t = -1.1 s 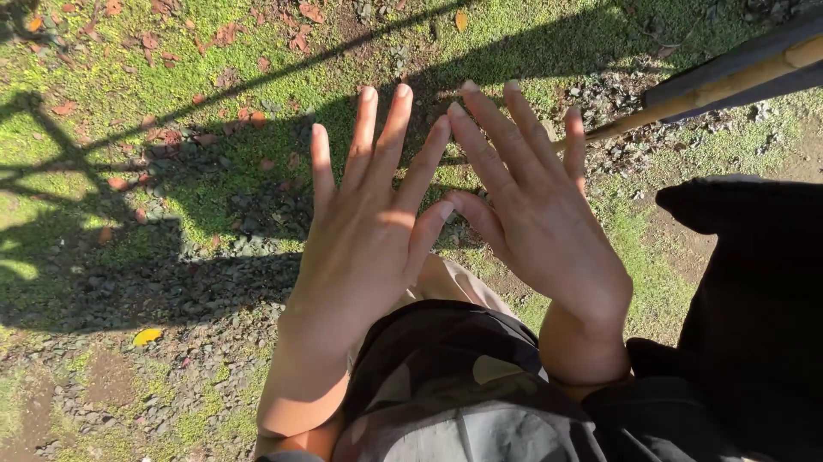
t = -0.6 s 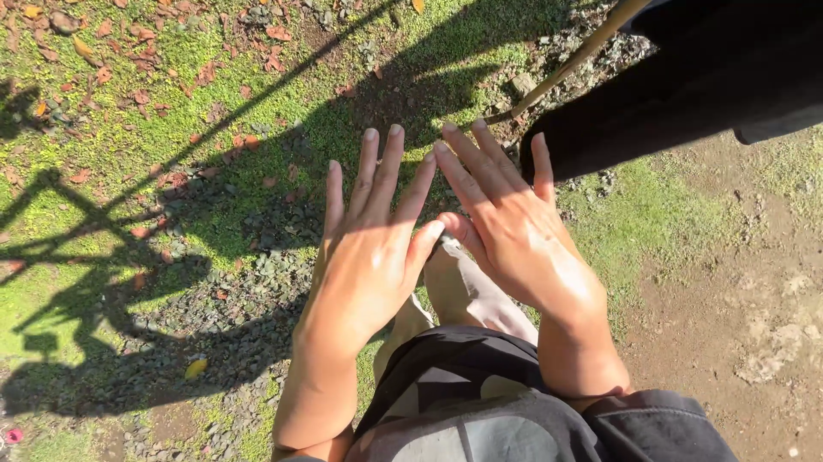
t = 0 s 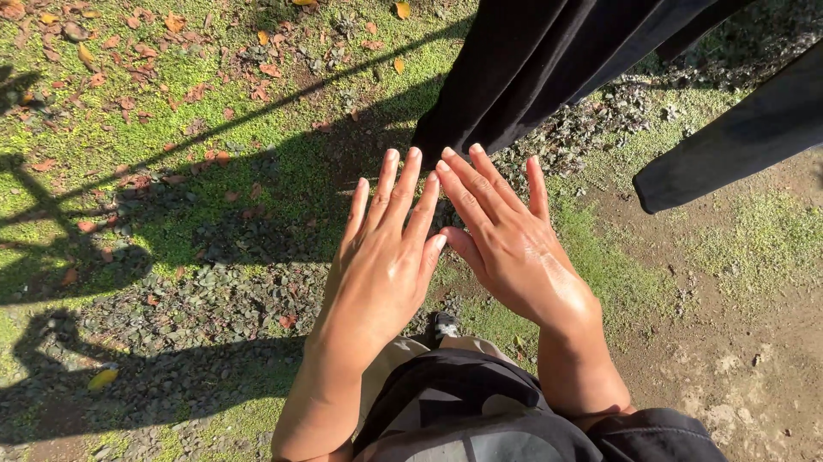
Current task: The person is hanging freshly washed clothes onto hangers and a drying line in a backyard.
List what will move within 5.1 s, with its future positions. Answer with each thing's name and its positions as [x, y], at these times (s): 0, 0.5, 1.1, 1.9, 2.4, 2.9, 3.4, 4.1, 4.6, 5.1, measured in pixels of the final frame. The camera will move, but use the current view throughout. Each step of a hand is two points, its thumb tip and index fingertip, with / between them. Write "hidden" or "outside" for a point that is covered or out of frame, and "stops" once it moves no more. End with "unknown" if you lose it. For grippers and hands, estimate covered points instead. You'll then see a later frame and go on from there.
left hand: [446, 233]/[431, 169] [579, 348]/[564, 278] outside outside outside outside outside outside outside outside
right hand: [445, 233]/[440, 169] [581, 343]/[584, 272] outside outside outside outside outside outside outside outside

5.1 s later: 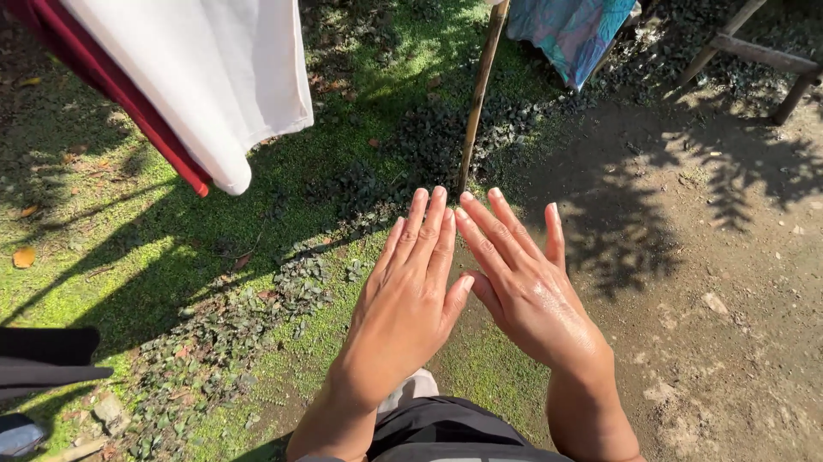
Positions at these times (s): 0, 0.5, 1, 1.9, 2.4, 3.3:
left hand: [473, 274]/[448, 202] [572, 164]/[551, 105] [698, 92]/[678, 37] outside outside outside
right hand: [472, 278]/[459, 215] [567, 170]/[563, 112] [691, 101]/[691, 44] outside outside outside

